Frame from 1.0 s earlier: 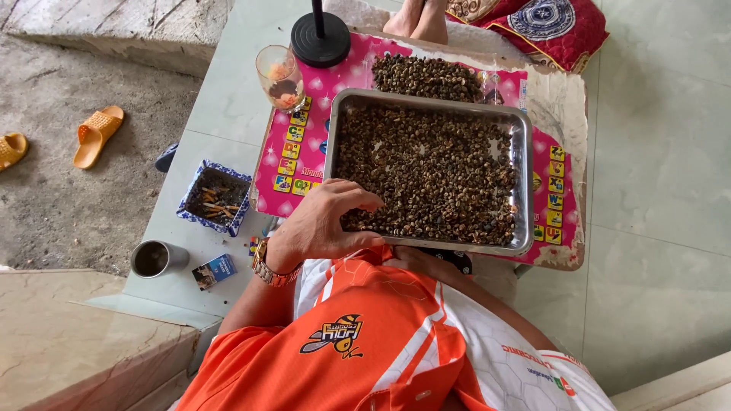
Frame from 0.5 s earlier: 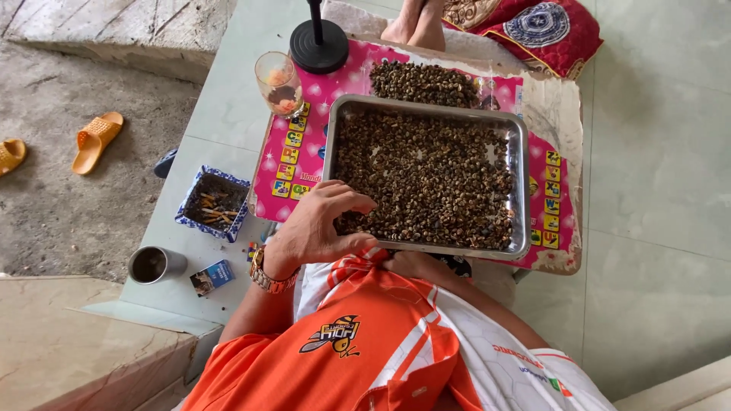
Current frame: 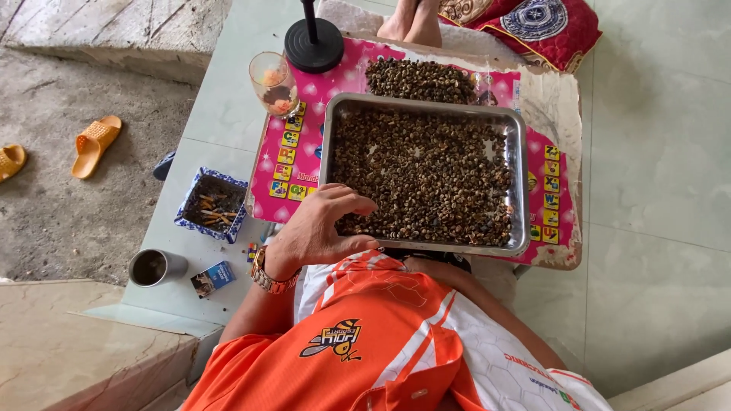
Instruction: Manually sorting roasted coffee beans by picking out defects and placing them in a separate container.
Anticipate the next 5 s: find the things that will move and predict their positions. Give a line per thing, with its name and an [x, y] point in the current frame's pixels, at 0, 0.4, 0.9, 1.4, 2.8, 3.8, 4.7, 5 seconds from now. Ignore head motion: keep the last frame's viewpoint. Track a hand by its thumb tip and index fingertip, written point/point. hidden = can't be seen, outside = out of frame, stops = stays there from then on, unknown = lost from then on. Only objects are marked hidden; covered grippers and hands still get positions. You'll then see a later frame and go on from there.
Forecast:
left hand: [379, 246]/[374, 211] [383, 247]/[378, 213] [385, 252]/[382, 218] [388, 242]/[384, 206] [383, 232]/[373, 201] [401, 227]/[395, 194] [384, 192]/[383, 194] [391, 183]/[390, 174]
right hand: [398, 271]/[404, 272] [400, 261]/[403, 252] [377, 257]/[374, 256] [384, 248]/[388, 242] [477, 226]/[478, 209] [446, 174]/[447, 157] [426, 206]/[426, 198] [434, 188]/[433, 183]

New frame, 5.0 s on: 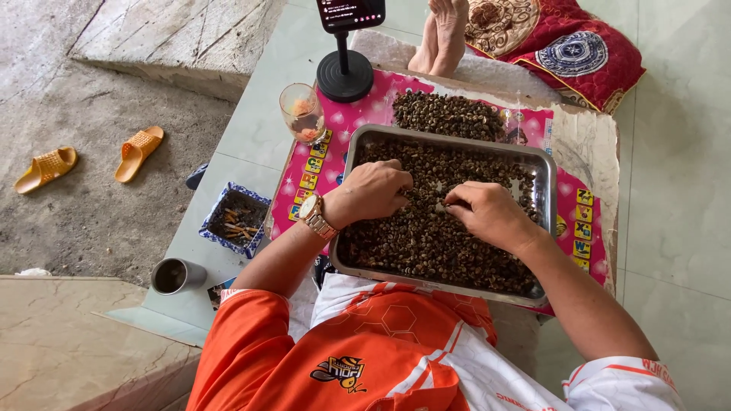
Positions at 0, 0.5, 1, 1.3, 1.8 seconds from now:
small handful of coffee beans: [447, 205] [470, 186] [473, 97] hidden hidden
pinch of coffee beans: [405, 192] [415, 190] [433, 93] hidden hidden
left hand: [404, 202]/[403, 192] [417, 199]/[417, 196] [433, 95]/[434, 99] [404, 169]/[406, 157] [402, 212]/[407, 198]
right hand: [448, 209]/[446, 204] [473, 171]/[461, 175] [482, 82]/[477, 89] [461, 175]/[468, 157] [443, 218]/[449, 193]

